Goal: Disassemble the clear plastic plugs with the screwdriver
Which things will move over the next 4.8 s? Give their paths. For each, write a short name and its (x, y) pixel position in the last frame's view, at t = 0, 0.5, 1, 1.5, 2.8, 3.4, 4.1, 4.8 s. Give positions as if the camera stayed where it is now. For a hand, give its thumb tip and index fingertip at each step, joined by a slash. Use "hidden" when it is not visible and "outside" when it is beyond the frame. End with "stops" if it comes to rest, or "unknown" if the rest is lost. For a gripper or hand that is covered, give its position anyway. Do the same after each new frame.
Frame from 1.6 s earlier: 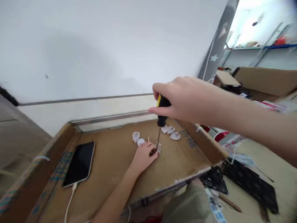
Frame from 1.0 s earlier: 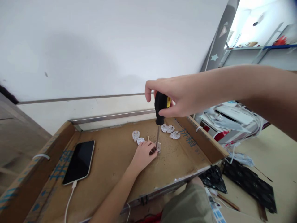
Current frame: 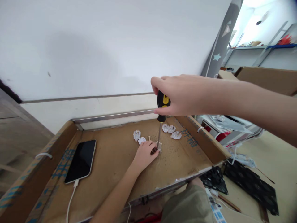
black and yellow screwdriver: (161, 118) (158, 121) (177, 117) (175, 121) (176, 118) (173, 117) (171, 119) (172, 119)
right hand: (157, 110)/(160, 96) (154, 120)/(152, 105) (180, 109)/(181, 100) (178, 114)/(177, 106) (173, 104)/(182, 95) (175, 109)/(173, 100) (176, 116)/(173, 104) (176, 118)/(168, 101)

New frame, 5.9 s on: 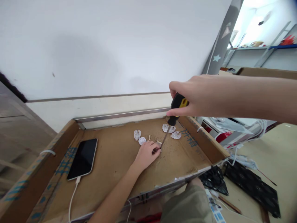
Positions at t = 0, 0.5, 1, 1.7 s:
right hand: (172, 114)/(175, 98) (175, 117)/(175, 102) (176, 118)/(176, 100) (171, 115)/(175, 105)

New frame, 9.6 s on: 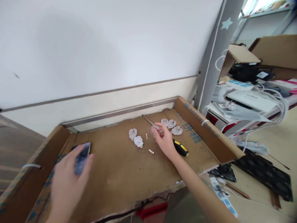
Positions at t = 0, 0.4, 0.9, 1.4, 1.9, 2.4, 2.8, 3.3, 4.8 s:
clear plastic plug cover: (156, 131) (159, 127) (158, 125) (155, 127) (145, 136) (143, 139) (143, 139) (146, 134) (151, 131)
small white fuse: (151, 151) (151, 151) (152, 151) (146, 144) (137, 137) (140, 137) hidden hidden hidden
left hand: (100, 155)/(97, 144) (140, 147)/(144, 141) (151, 152)/(153, 152) (147, 146)/(149, 144) (136, 137)/(136, 136) (137, 140)/(138, 136) (138, 140)/(140, 137) (138, 140)/(139, 132) (133, 135)/(136, 132)
right hand: (155, 130)/(155, 125) (157, 130)/(158, 121) (155, 131)/(158, 120) (154, 133)/(156, 121) (146, 144)/(145, 130) (144, 145)/(143, 133) (143, 146)/(142, 134) (145, 141)/(146, 129) (150, 135)/(151, 127)

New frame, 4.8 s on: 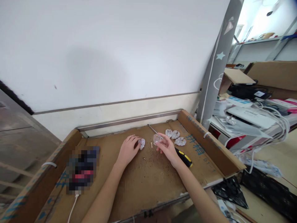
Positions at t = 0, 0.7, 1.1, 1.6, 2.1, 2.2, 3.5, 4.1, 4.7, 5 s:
small white fuse: (152, 145) (153, 145) (152, 143) (151, 140) (150, 142) (150, 141) (147, 138) (153, 143) hidden hidden
left hand: (140, 142)/(143, 140) (151, 145)/(154, 144) (153, 146)/(154, 144) (149, 143)/(150, 141) (150, 144)/(151, 141) (149, 144)/(150, 140) (147, 141)/(148, 139) (151, 144)/(153, 143) (151, 143)/(152, 141) (151, 143)/(150, 140)
right hand: (156, 142)/(157, 135) (156, 144)/(158, 135) (156, 144)/(159, 134) (155, 146)/(156, 135) (154, 147)/(155, 135) (153, 146)/(155, 135) (158, 140)/(162, 132) (154, 148)/(154, 137) stops

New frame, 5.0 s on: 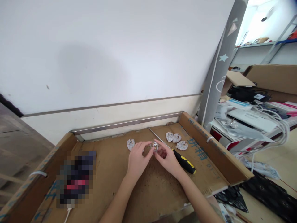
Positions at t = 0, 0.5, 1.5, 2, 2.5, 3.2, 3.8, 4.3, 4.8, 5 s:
clear plastic plug cover: (155, 147) (154, 147) (157, 148) (161, 149) (161, 149) (155, 151) (157, 152) (154, 148) (152, 152) (152, 150)
white round plug base: (141, 149) (141, 149) (141, 149) (141, 149) (151, 153) (153, 152) (155, 153) (152, 149) stops
left hand: (152, 148)/(152, 145) (153, 149)/(151, 143) (155, 152)/(156, 144) (143, 147)/(144, 141) (150, 154)/(151, 149) (153, 157)/(154, 142) (154, 160)/(157, 144) (155, 152)/(153, 142) (150, 148)/(149, 141) (150, 147)/(150, 144)
right hand: (155, 153)/(154, 141) (154, 154)/(153, 142) (159, 146)/(155, 148) (162, 143)/(159, 144) (162, 144)/(159, 143) (157, 149)/(157, 150) (158, 147)/(157, 148) (156, 149)/(155, 146) (154, 151)/(153, 145) (155, 151)/(154, 146)

